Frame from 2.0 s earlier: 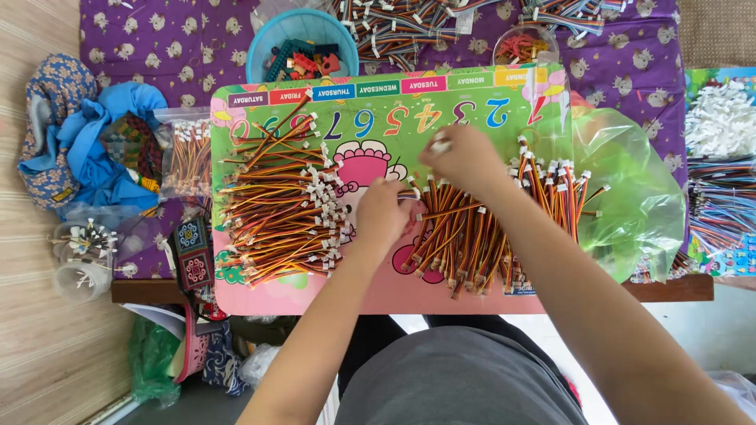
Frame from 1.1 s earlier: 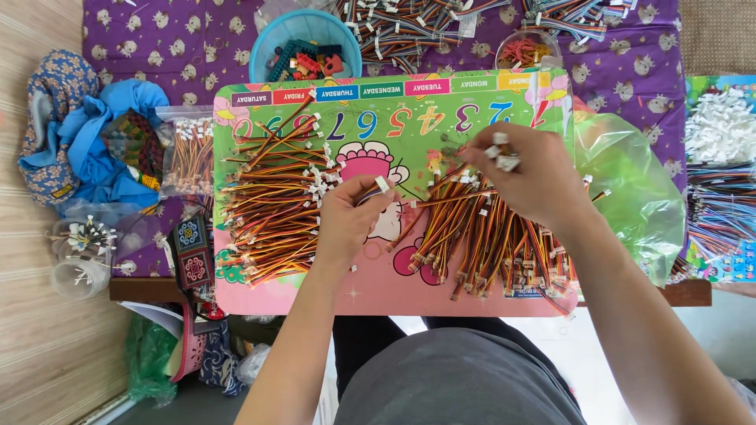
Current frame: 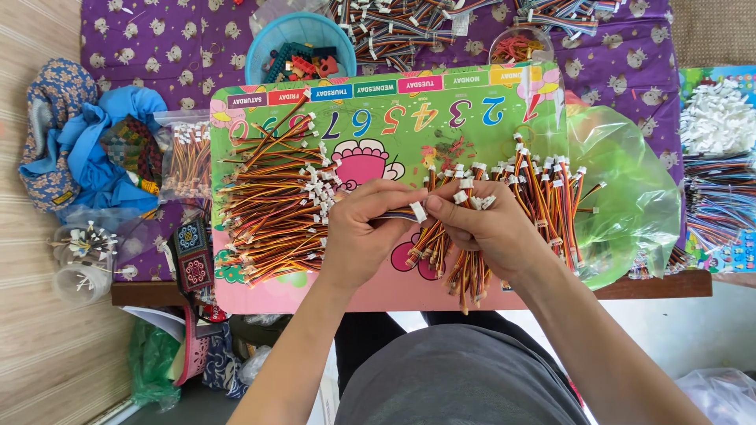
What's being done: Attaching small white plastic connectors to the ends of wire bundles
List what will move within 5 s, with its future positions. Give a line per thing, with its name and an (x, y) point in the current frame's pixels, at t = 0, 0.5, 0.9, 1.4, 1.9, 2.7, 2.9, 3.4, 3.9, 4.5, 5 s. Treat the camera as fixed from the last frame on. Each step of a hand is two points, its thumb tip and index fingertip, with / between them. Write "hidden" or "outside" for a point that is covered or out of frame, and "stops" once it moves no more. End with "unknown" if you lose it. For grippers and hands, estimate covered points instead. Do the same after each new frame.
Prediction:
bunch of orange-red wires with white connectors: (471, 246) (477, 241) (490, 193) (454, 200) (458, 206) (504, 243) (496, 243) (498, 243) (509, 191) (479, 185) (490, 184)
short multicolored ribbon cable with wide white connector: (404, 214) (407, 214) (373, 191) (393, 211) (378, 195) (427, 229) (421, 232) (421, 225) (382, 195) (399, 231) (389, 206)
left hand: (418, 216)/(425, 193) (424, 218)/(426, 195) (398, 203)/(389, 182) (390, 219)/(389, 209) (386, 200)/(385, 188) (434, 215)/(446, 204) (435, 220)/(443, 209) (433, 229)/(436, 206) (398, 208)/(389, 192) (399, 236)/(392, 230) (403, 214)/(402, 199)
right hand: (429, 201)/(426, 204) (419, 216)/(415, 216) (477, 165)/(476, 179) (418, 197)/(419, 186) (446, 198)/(420, 184) (443, 213)/(438, 206) (441, 213)/(433, 218) (435, 226)/(425, 221) (517, 152)/(522, 167) (436, 178)/(435, 168) (448, 180)/(449, 169)

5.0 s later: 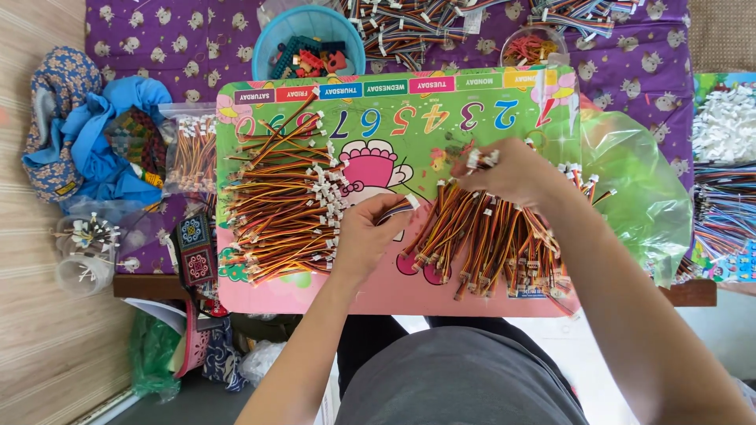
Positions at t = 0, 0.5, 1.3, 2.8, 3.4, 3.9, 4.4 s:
bunch of orange-red wires with white connectors: (502, 189) (497, 237) (500, 243) (496, 211) (518, 211) (492, 196) (515, 224)
short multicolored ribbon cable with wide white connector: (398, 208) (440, 207) (427, 220) (409, 235) (413, 186) (408, 186) (411, 203)
left hand: (412, 217)/(411, 201) (442, 209)/(453, 189) (440, 224)/(443, 201) (411, 242)/(420, 232) (417, 194)/(420, 184) (414, 193)/(411, 182) (426, 222)/(438, 196)
right hand: (459, 184)/(460, 172) (460, 192)/(456, 199) (442, 216)/(438, 212) (467, 177)/(478, 158) (485, 162)/(487, 180) (454, 183)/(463, 170) (470, 206)/(467, 193)

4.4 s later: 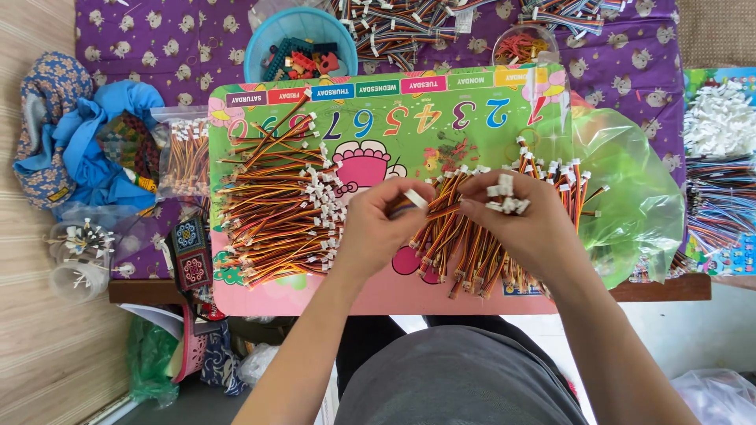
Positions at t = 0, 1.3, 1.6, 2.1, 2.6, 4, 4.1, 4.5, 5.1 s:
bunch of orange-red wires with white connectors: (508, 222) (495, 239) (518, 217) (509, 191) (503, 200) (499, 237) (495, 237) (520, 220) (492, 200)
short multicolored ribbon cable with wide white connector: (404, 203) (432, 222) (381, 173) (409, 166) (399, 171) (433, 220) (433, 219) (395, 170) (398, 201)
left hand: (420, 221)/(431, 195) (444, 230)/(448, 205) (405, 188)/(395, 170) (408, 174)/(408, 172) (411, 179)/(416, 159) (446, 229)/(451, 202) (444, 229)/(446, 201) (425, 190)/(416, 159) (402, 212)/(402, 200)
right hand: (463, 205)/(460, 192) (440, 228)/(432, 227) (517, 164)/(510, 178) (474, 160)/(481, 160) (473, 181)/(471, 171) (450, 216)/(447, 218) (454, 219)/(449, 221) (516, 158)/(502, 171) (443, 190)/(441, 180)

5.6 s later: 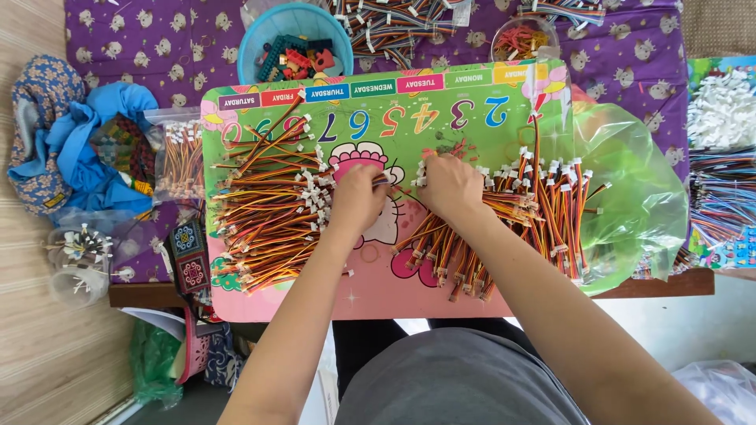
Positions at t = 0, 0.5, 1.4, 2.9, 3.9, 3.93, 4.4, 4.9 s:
bunch of orange-red wires with white connectors: (482, 198) (484, 200) (486, 223) (505, 217) (458, 207) (461, 208) (466, 242) (466, 242)
short multicolored ribbon cable with wide white connector: (380, 179) (375, 171) (407, 193) (372, 181) (381, 193) (381, 193) (390, 212) (385, 216)
left hand: (386, 188)/(382, 180) (387, 178)/(380, 174) (420, 203)/(425, 188) (383, 192)/(380, 182) (394, 206)/(400, 195) (394, 204)/(400, 193) (404, 211)/(415, 198) (414, 216)/(414, 199)
right hand: (426, 194)/(431, 174) (430, 188)/(439, 173) (433, 198)/(435, 178) (510, 163)/(519, 175) (412, 190)/(415, 179) (414, 190)/(414, 180) (411, 199)/(417, 201) (412, 206)/(414, 206)

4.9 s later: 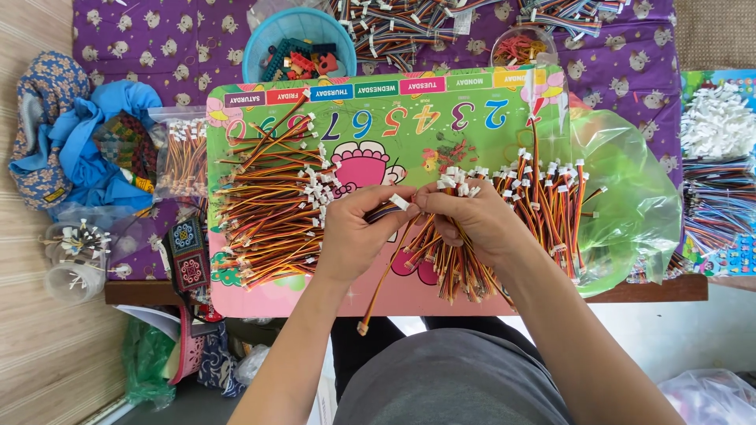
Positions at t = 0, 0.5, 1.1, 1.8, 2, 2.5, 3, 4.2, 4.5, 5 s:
bunch of orange-red wires with white connectors: (464, 236) (470, 237) (471, 236) (589, 206) (606, 194) (547, 107) (633, 134) (481, 245) (484, 246) (482, 257)
short multicolored ribbon cable with wide white connector: (386, 209) (386, 213) (389, 213) (388, 208) (394, 208) (365, 205) (404, 188) (401, 210) (409, 218) (414, 226)
left hand: (415, 210)/(415, 193) (403, 209)/(412, 193) (400, 216)/(409, 193) (411, 221)/(408, 188) (420, 212)/(415, 194) (383, 212)/(379, 210) (405, 196)/(403, 188) (432, 215)/(436, 202) (425, 222)/(436, 205) (428, 224)/(443, 209)
right hand: (413, 200)/(414, 200) (414, 200)/(418, 202) (423, 207)/(420, 200) (578, 150)/(594, 160) (560, 181)/(578, 190) (526, 114)/(531, 99) (577, 115)/(586, 112) (438, 211)/(433, 205) (437, 213)/(435, 210) (442, 209)/(438, 213)

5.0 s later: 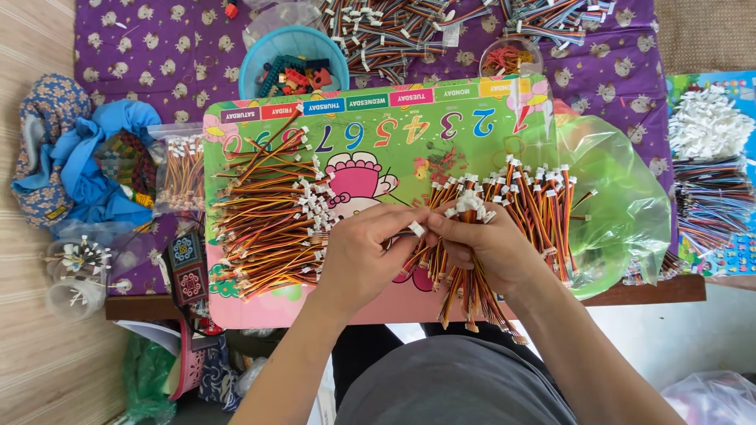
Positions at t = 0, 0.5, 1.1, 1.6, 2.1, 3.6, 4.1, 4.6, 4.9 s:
bunch of orange-red wires with white connectors: (470, 262) (470, 257) (466, 258) (463, 263) (459, 272) (457, 270) (464, 273) (437, 292) (453, 276)
short multicolored ribbon cable with wide white connector: (403, 234) (392, 216) (396, 222) (409, 233) (406, 236) (402, 228) (430, 284) (374, 234) (415, 227)
left hand: (417, 231)/(430, 216) (409, 231)/(412, 224) (407, 228)/(419, 218) (414, 229)/(426, 225) (426, 229)/(427, 223) (419, 230)/(425, 207) (461, 308)/(442, 280) (401, 252)/(397, 226) (450, 256)/(464, 214)
right hand: (429, 216)/(426, 220) (427, 219)/(426, 219) (426, 216)/(426, 216) (429, 221)/(428, 223) (432, 217)/(430, 220) (423, 219)/(420, 221) (464, 208)/(463, 229) (402, 292)/(393, 272) (422, 250)/(423, 230)

